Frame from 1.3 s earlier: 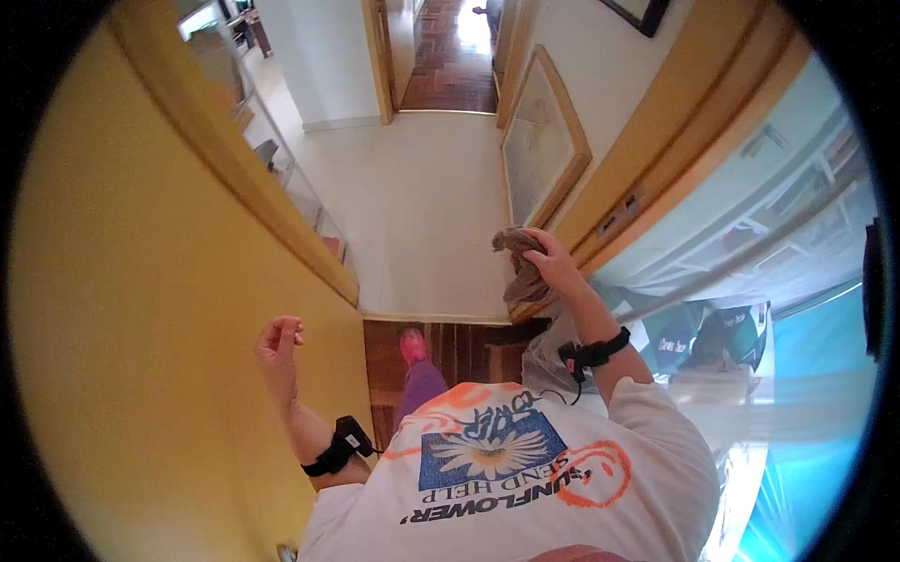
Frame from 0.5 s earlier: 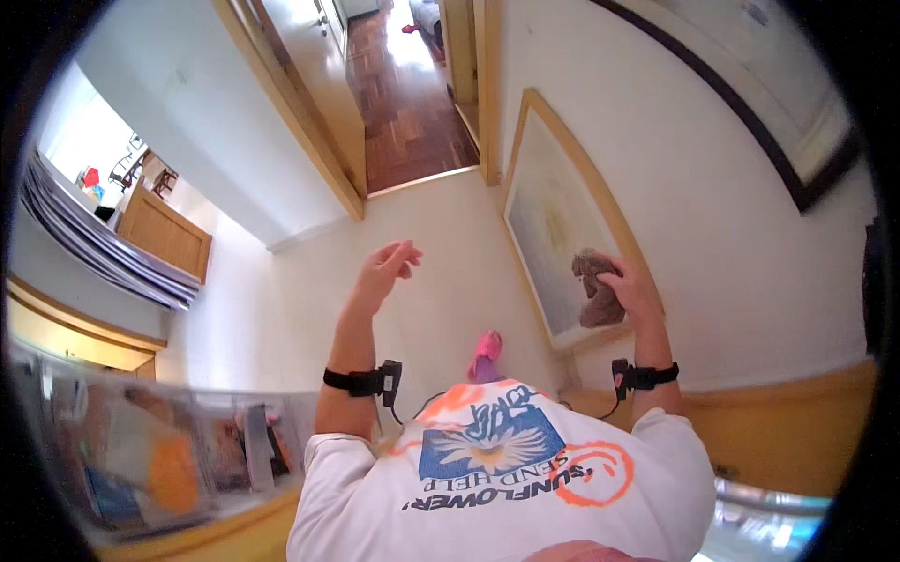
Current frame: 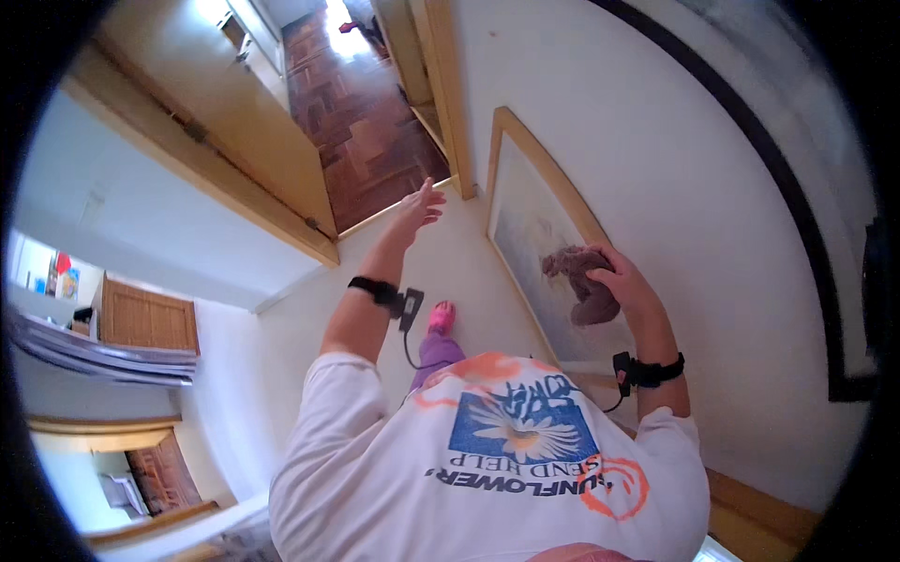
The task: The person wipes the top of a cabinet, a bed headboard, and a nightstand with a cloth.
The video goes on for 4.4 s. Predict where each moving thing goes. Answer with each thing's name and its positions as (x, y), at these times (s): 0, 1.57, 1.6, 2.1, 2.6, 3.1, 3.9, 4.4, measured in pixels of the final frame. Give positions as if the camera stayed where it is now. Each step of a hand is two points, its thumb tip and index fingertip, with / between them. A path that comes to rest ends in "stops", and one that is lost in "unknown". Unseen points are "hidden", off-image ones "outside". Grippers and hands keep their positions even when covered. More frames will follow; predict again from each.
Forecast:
brown cleaning cloth: (585, 281) (622, 257) (627, 271) (589, 190) (674, 399) (660, 422) (514, 156) (640, 367)
wood-framed picture: (548, 246) (568, 271) (572, 276) (566, 279) (572, 290) (579, 283) (585, 267) (576, 229)
left hand: (429, 180)/(443, 196) (494, 110)/(500, 123) (496, 111)/(501, 124) (476, 100)/(479, 113) (478, 100)/(483, 113) (491, 103)/(489, 112) (518, 119)/(510, 128) (504, 112)/(499, 120)
right hand: (591, 274)/(584, 255) (607, 268)/(619, 249) (619, 287)/(631, 267) (586, 213)/(600, 190) (677, 406)/(681, 403) (664, 426)/(667, 427) (518, 160)/(520, 159) (650, 356)/(652, 369)

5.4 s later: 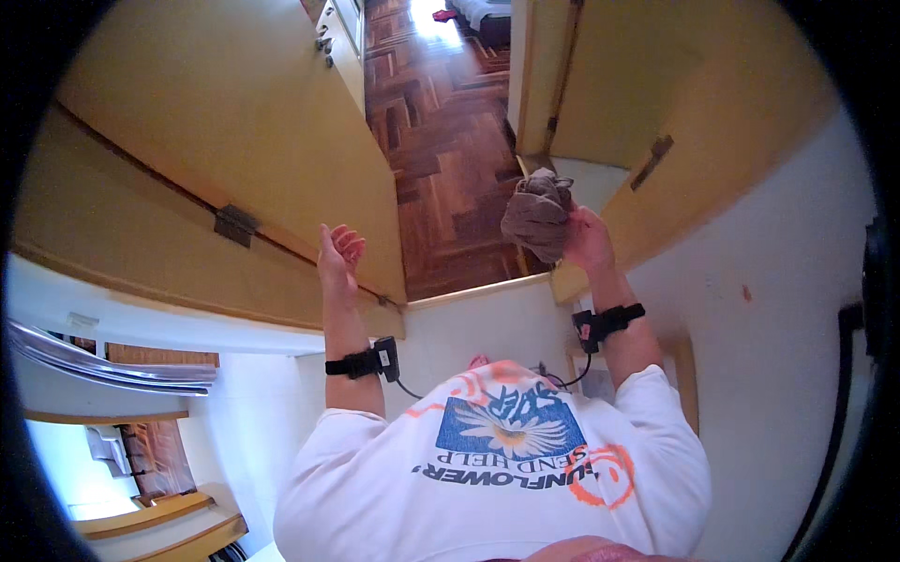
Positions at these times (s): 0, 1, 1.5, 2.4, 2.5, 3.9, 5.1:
brown cleaning cloth: (537, 216) (475, 104) (448, 36) (367, 2) outside (313, 16) (306, 37)
left hand: (320, 229)/(344, 228) (289, 112)/(297, 114) (323, 63)/(321, 67) (327, 14)/(324, 18) (316, 15)/(314, 20) (288, 79)/(292, 85) (302, 55)/(304, 58)
right hand: (578, 208)/(551, 195) (471, 102)/(471, 93) (450, 20)/(443, 24) outside outside (315, 19)/(309, 19) (314, 39)/(302, 39)

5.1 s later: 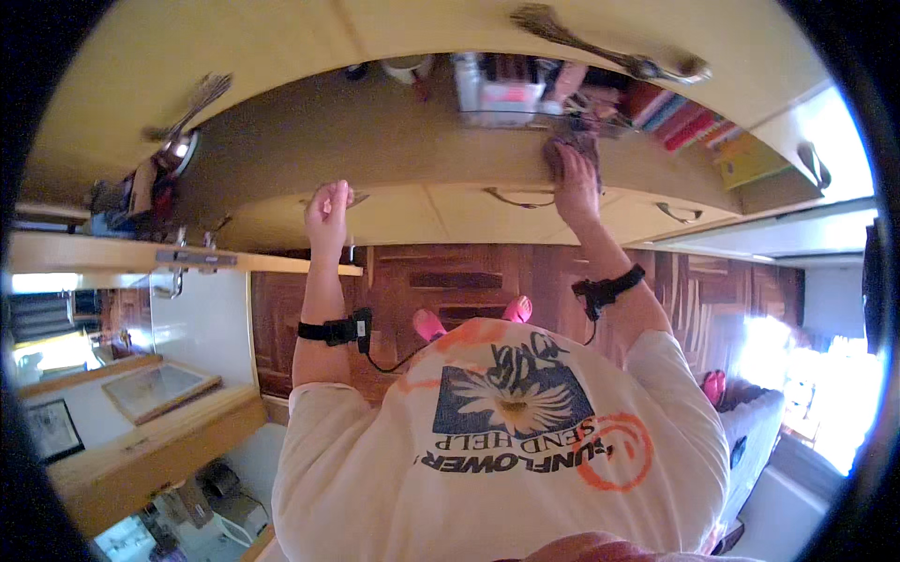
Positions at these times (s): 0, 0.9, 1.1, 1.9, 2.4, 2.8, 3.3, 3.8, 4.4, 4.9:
brown cleaning cloth: (571, 155) (396, 121) (314, 155) (252, 166) (273, 105) (229, 205) (219, 184) (371, 151) (612, 192) (486, 231)
yellow wooden door with silver lever handle: (141, 257) (141, 257) (147, 245) (125, 338) (134, 369) (143, 367) (138, 381) (138, 342) (115, 329) (162, 277)
left hand: (342, 185)/(347, 189) (186, 260)/(161, 279) (188, 261)/(172, 272) (219, 344)/(199, 344) (216, 380)/(201, 375) (215, 377)/(202, 373) (217, 389)/(204, 386) (221, 378)/(208, 375) (195, 346)/(174, 334) (189, 297)/(171, 288)
right hand: (562, 176)/(564, 145) (387, 134)/(382, 114) (326, 172)/(310, 157) (261, 179)/(254, 177) (266, 113)/(262, 106) (237, 216)/(231, 221) (218, 200)/(211, 192) (372, 175)/(368, 154) (609, 180)/(615, 175) (495, 232)/(510, 208)

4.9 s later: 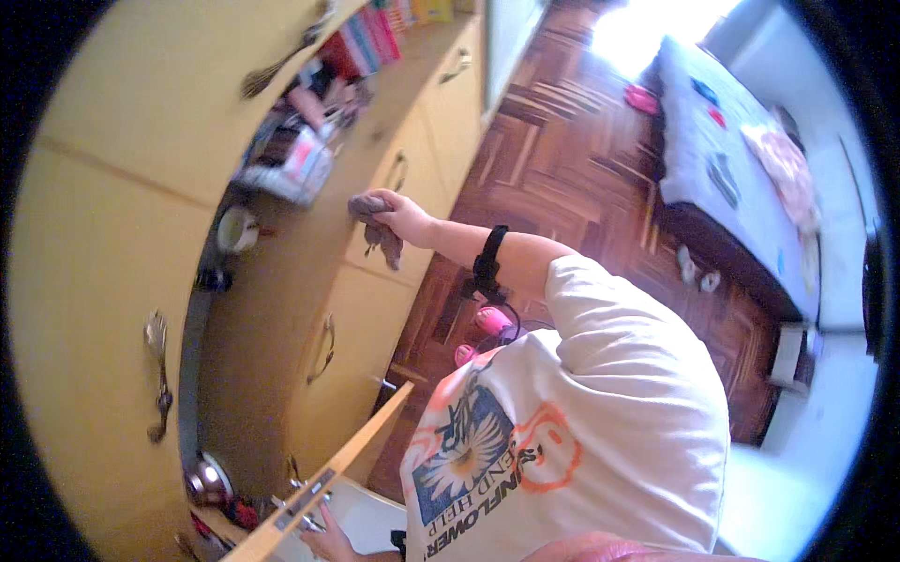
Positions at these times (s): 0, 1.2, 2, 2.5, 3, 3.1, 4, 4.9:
brown cleaning cloth: (375, 225) (727, 325) (645, 457) (754, 432) (761, 452) (767, 454) hidden hidden
left hand: (318, 507)/(303, 520) (522, 138)/(501, 135) (787, 226)/(783, 217) (812, 253)/(807, 244) (844, 281)/(842, 273) (850, 285)/(849, 278) unknown
right hand: (378, 218)/(366, 200) (740, 333)/(739, 321) (648, 467)/(649, 458) (760, 444)/(759, 436) (762, 459)/(765, 453) (768, 460)/(771, 454) unknown

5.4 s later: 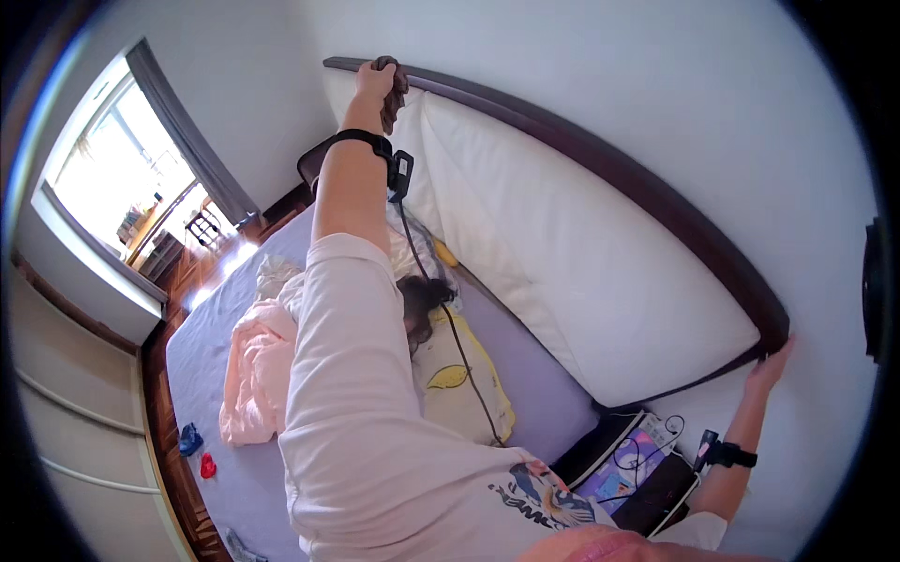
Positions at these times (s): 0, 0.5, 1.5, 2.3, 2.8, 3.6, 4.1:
brown cleaning cloth: (394, 87) (398, 79) (586, 155) (731, 238) (402, 103) (412, 112) (664, 249)
left hand: (396, 63)/(388, 66) (398, 69)/(389, 63) (607, 152)/(594, 155) (723, 205)/(737, 227) (386, 84)/(394, 85) (400, 93)/(393, 106) (673, 251)/(653, 247)
right hand: (793, 339)/(784, 329) (791, 345)/(780, 331) (789, 360)/(783, 342) (765, 333)/(761, 313) (783, 356)/(776, 336) (785, 354)/(782, 336) (769, 329)/(764, 308)

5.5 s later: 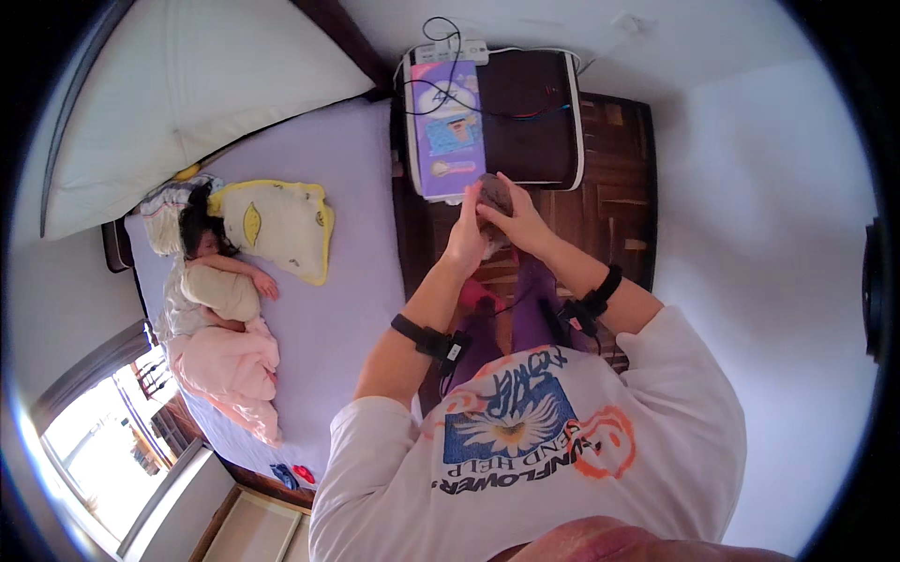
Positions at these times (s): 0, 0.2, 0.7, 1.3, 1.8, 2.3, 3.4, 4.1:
brown cleaning cloth: (491, 205) (551, 193) (675, 40) (641, 27) (557, 59) (574, 170) (527, 83) (513, 178)
black charging cable with red and blue ends: (492, 115) (492, 115) (507, 122) (522, 107) (456, 93) (439, 108) (425, 144) (414, 188)
left hand: (467, 187)/(481, 184) (530, 168)/(524, 171) (502, 135)/(500, 123) (520, 117)/(513, 114) (458, 104)/(451, 102) (441, 121)/(433, 119) (430, 153)/(424, 153) (421, 184)/(409, 201)
right hand: (486, 204)/(505, 170) (553, 183)/(550, 172) (669, 40)/(680, 43) (631, 28)/(646, 30) (565, 65)/(556, 54) (586, 169)/(573, 167) (534, 91)/(523, 86) (518, 170)/(506, 172)

